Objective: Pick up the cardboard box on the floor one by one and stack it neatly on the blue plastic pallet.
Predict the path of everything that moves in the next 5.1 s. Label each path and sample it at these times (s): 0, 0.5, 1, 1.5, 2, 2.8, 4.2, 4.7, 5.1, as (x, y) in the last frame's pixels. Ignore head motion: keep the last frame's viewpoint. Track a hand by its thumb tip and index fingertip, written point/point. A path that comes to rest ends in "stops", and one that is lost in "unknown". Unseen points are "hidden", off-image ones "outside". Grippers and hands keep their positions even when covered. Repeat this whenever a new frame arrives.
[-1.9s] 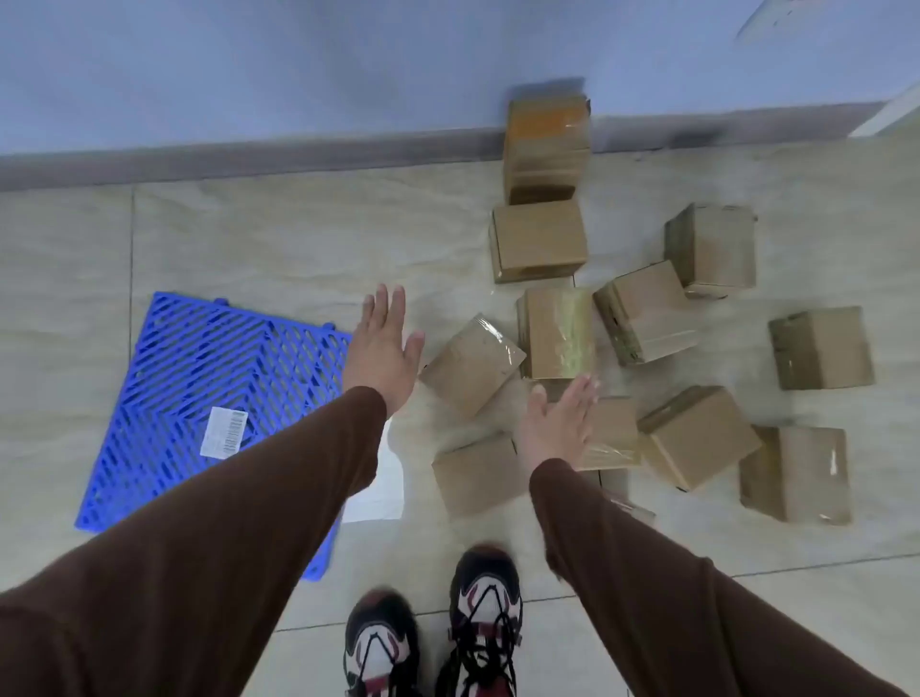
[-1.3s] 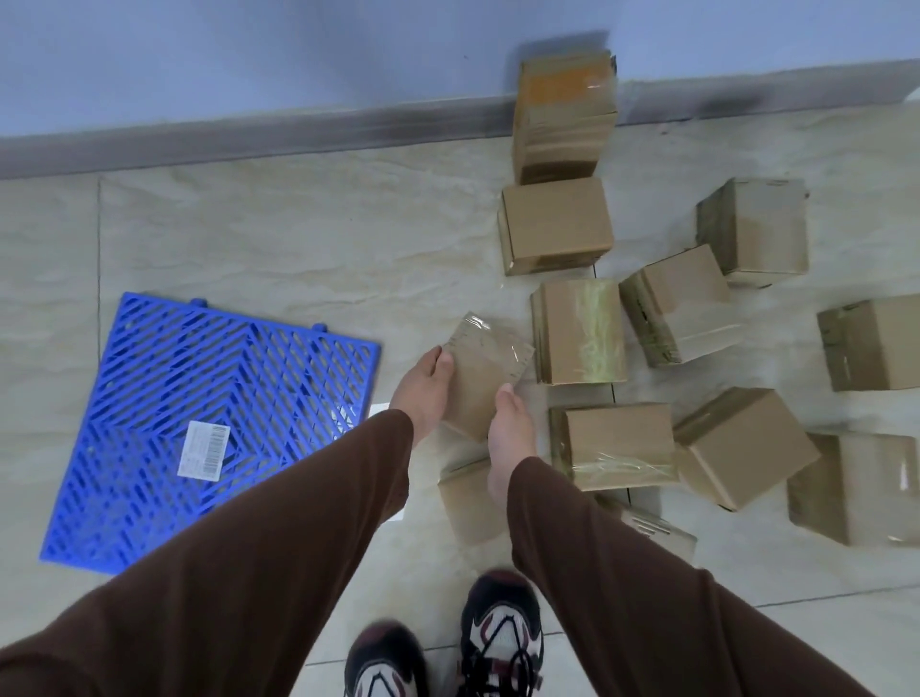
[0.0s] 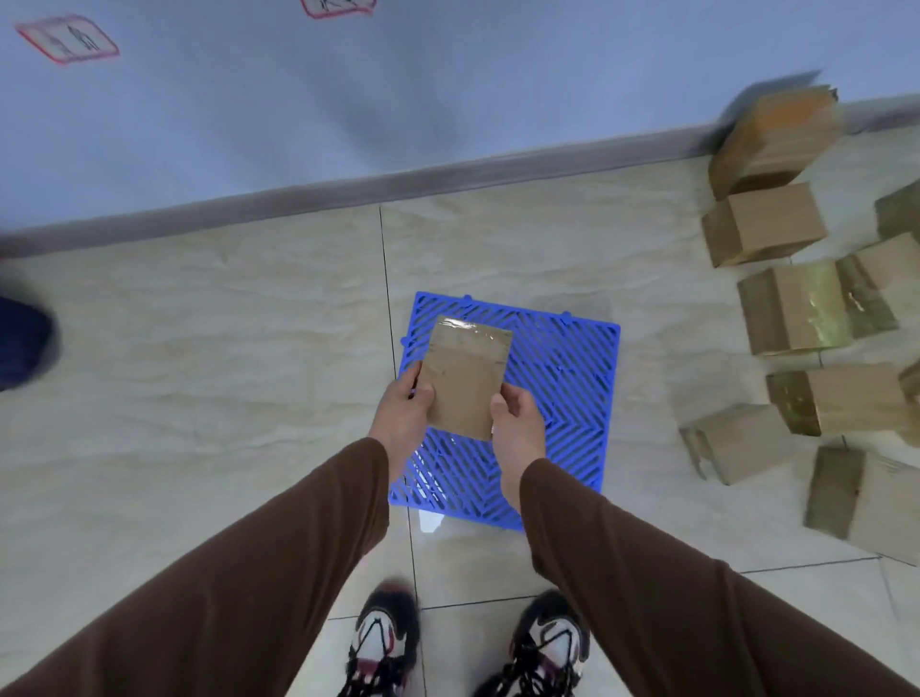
cardboard box with clear tape at one end: (464, 377) (435, 335) (430, 331) stops
cardboard box with small printed mark: (867, 500) (867, 500) (867, 500) (867, 500) (867, 500) (867, 500) (737, 523) (589, 432) (530, 372)
left hand: (428, 387)/(433, 361) (403, 348)/(409, 329) (404, 347)/(393, 321) (610, 448)/(579, 407) (878, 562)/(819, 502) (907, 487)/(859, 439) (773, 586)/(808, 547) (571, 452)/(574, 423) (503, 379)/(504, 361)
right hand: (498, 399)/(496, 387) (455, 360)/(461, 340) (480, 368)/(501, 353) (701, 494)/(709, 476) outside outside (857, 565)/(824, 506) (657, 456)/(653, 435) (568, 394)/(568, 367)

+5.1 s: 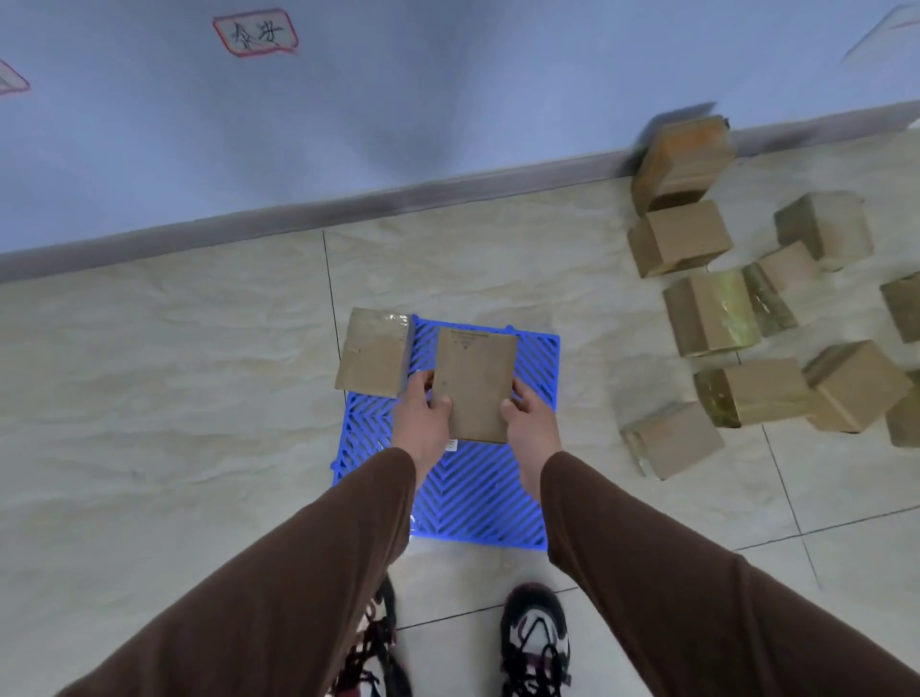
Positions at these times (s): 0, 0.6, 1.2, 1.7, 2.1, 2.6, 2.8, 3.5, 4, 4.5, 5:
cardboard box with small printed mark: (474, 385) (448, 365) (438, 361) stops
small plain cardboard box: (903, 306) (903, 306) (903, 306) (903, 306) (903, 306) (903, 306) (903, 306) (903, 306) outside outside (850, 344)
left hand: (443, 395)/(443, 378) (422, 382)/(411, 351) (436, 395)/(433, 364) (745, 432)/(704, 385) outside/(919, 416) outside outside outside/(903, 261) outside outside (908, 372)/(836, 337)
right hand: (505, 406)/(506, 379) (469, 381)/(478, 363) (505, 391)/(524, 372) (880, 464)/(870, 443) outside outside outside outside outside outside outside/(915, 305)

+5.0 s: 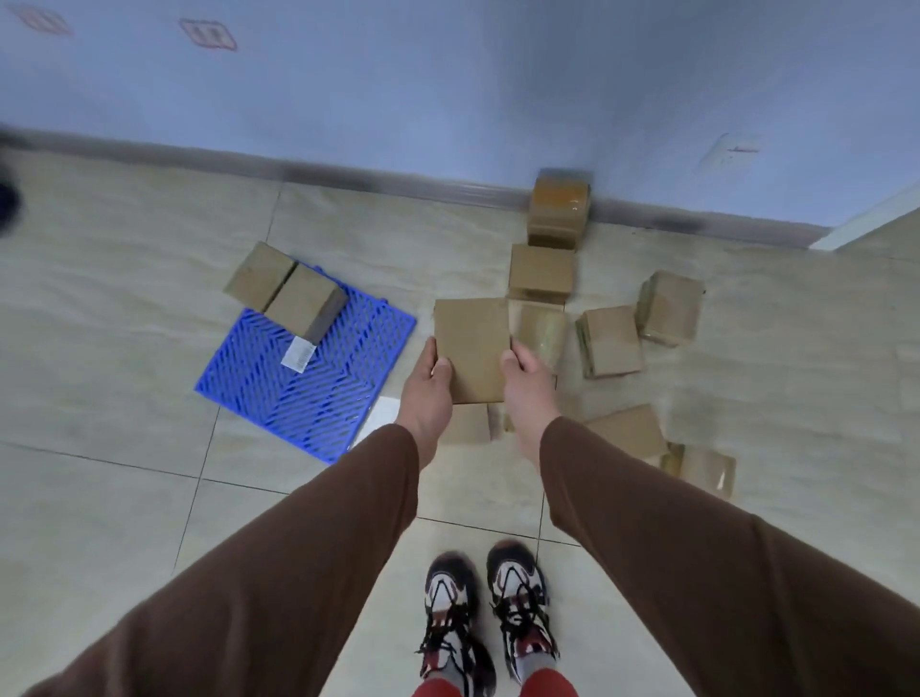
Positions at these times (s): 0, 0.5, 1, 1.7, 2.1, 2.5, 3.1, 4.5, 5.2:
small plain cardboard box: (471, 349) (329, 354) (335, 342) (348, 321) stops
cardboard box with glossy clear tape: (701, 471) (701, 471) (701, 471) (701, 471) (701, 471) (701, 471) (701, 471) (703, 482) (598, 437)
left hand: (442, 360)/(439, 334) (291, 362)/(297, 342) (306, 356)/(307, 339) (330, 336)/(328, 345) (320, 343)/(313, 351) (357, 374)/(350, 363) (526, 457)/(510, 439) (693, 475)/(680, 471) (567, 450)/(556, 419)
right hand: (510, 352)/(501, 332) (348, 361)/(338, 349) (345, 355)/(349, 340) (357, 333)/(361, 325) (359, 346)/(382, 346) (405, 411)/(425, 408) (600, 489)/(606, 483) (733, 492)/(734, 483) (633, 453)/(623, 419)

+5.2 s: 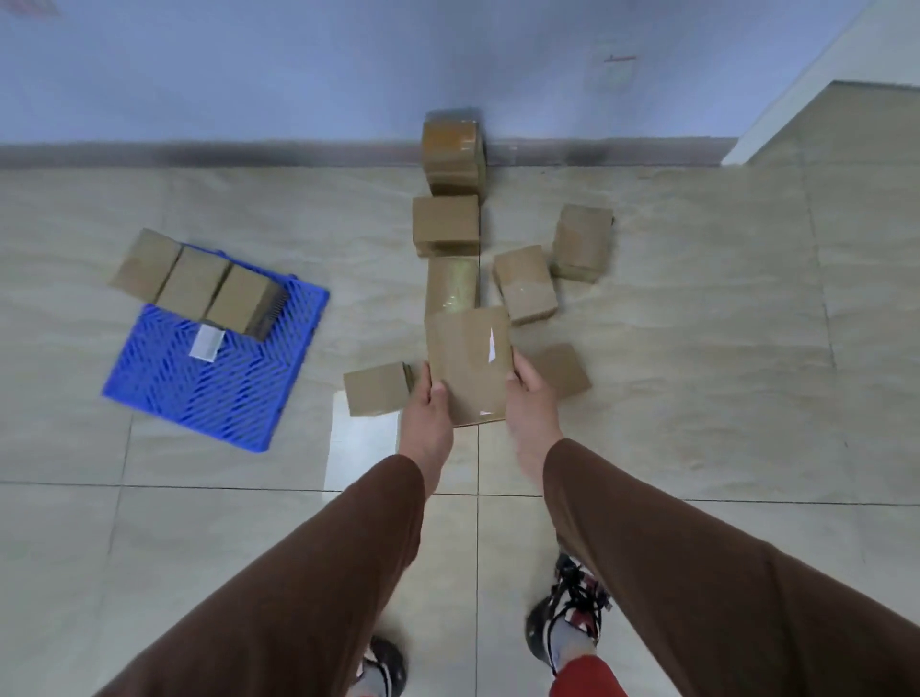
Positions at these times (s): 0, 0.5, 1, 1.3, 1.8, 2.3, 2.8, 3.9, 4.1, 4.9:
cardboard box with glossy clear tape: (470, 365) (279, 371) (149, 362) (86, 360) (94, 352) (133, 339) stops
left hand: (438, 383)/(432, 355) (217, 395)/(228, 366) (85, 382)/(95, 375) (13, 378)/(23, 367) (30, 361)/(44, 347) (78, 347)/(98, 331) (73, 342)/(83, 321) (284, 370)/(291, 346) (333, 349)/(335, 330) (377, 287)/(354, 265)
right hand: (509, 377)/(498, 344) (297, 387)/(288, 356) (148, 371)/(144, 355) (78, 373)/(83, 354) (84, 367)/(105, 346) (124, 359)/(136, 346) (122, 367)/(152, 356) (346, 388)/(369, 381) (407, 363)/(420, 360) (502, 292)/(526, 270)

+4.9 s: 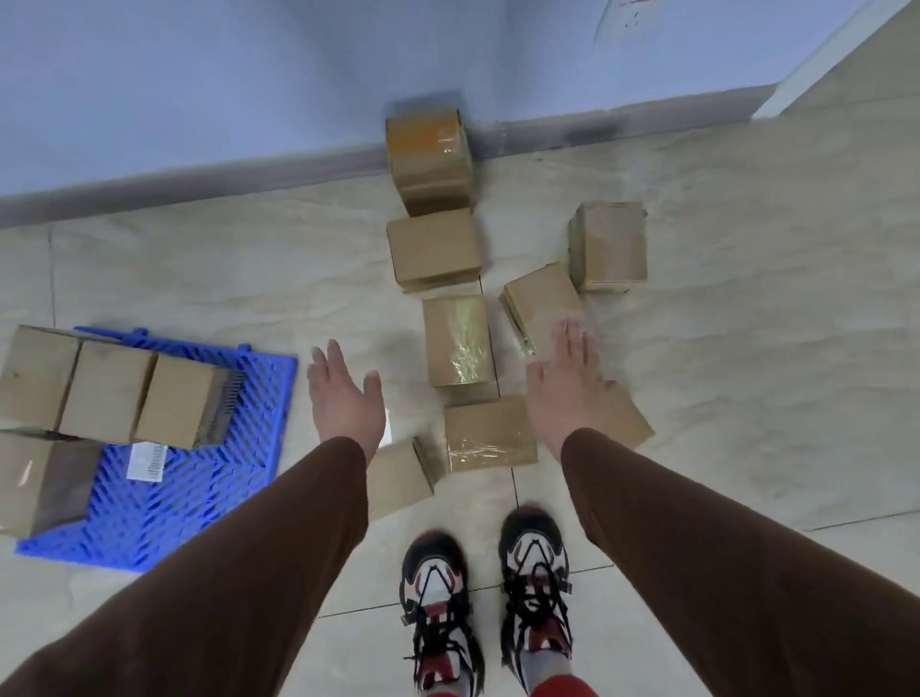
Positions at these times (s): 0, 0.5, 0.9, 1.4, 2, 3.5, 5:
cardboard box with yellowish tape: (459, 341) (455, 340) (390, 350) (124, 484) (3, 547) (110, 485) (106, 487)
left hand: (367, 370)/(327, 343) (424, 339)/(419, 336) (346, 366)/(346, 348) (28, 530)/(60, 482) outside (71, 516)/(99, 512) (356, 543)/(352, 506)
right hand: (542, 355)/(566, 317) (488, 338)/(480, 341) (431, 349)/(432, 336) (147, 507)/(162, 465) (26, 564)/(45, 533) (103, 503)/(133, 487) (571, 584)/(592, 548)

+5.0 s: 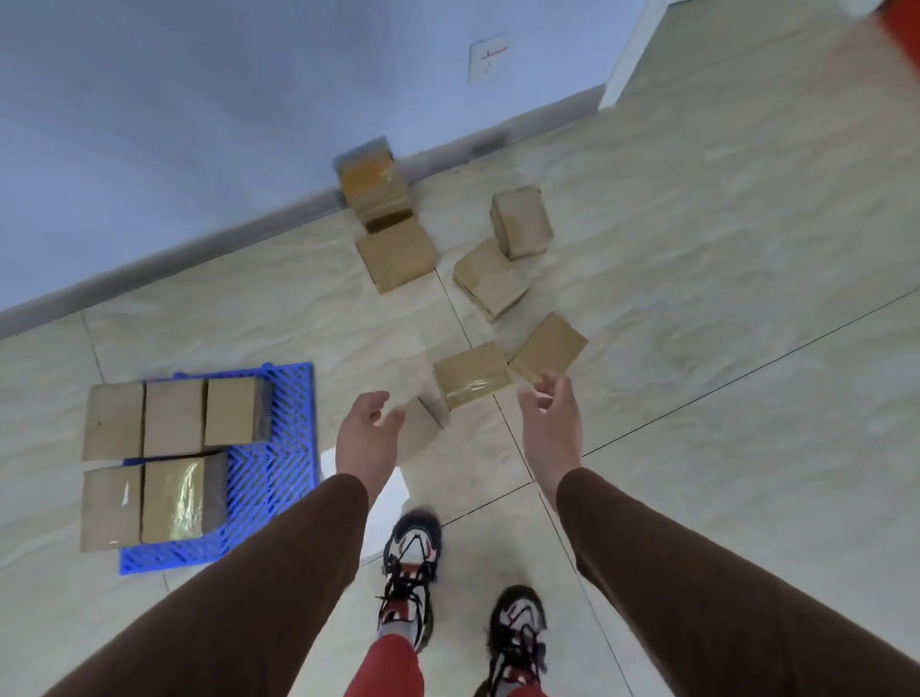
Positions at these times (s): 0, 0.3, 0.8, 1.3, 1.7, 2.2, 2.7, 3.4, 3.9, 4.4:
cardboard box with clear tape band: (490, 277) (490, 277) (490, 277) (488, 280) (476, 269) (361, 332) (252, 444) (196, 537) (218, 517) (220, 498)
left hand: (400, 408)/(391, 395) (447, 347)/(433, 341) (455, 310)/(440, 308) (466, 285)/(448, 292) (461, 275)/(448, 277) (337, 355)/(325, 347) (227, 474)/(224, 447) (188, 557)/(194, 533) (220, 533)/(217, 528) (229, 512)/(245, 516)
right hand: (527, 387)/(536, 371) (590, 308)/(590, 300) (585, 246)/(584, 233) (516, 262)/(514, 272) (504, 254)/(492, 261) (397, 319)/(389, 316) (298, 420)/(295, 407) (242, 525)/(248, 515) (257, 515)/(258, 506) (254, 501)/(265, 487)

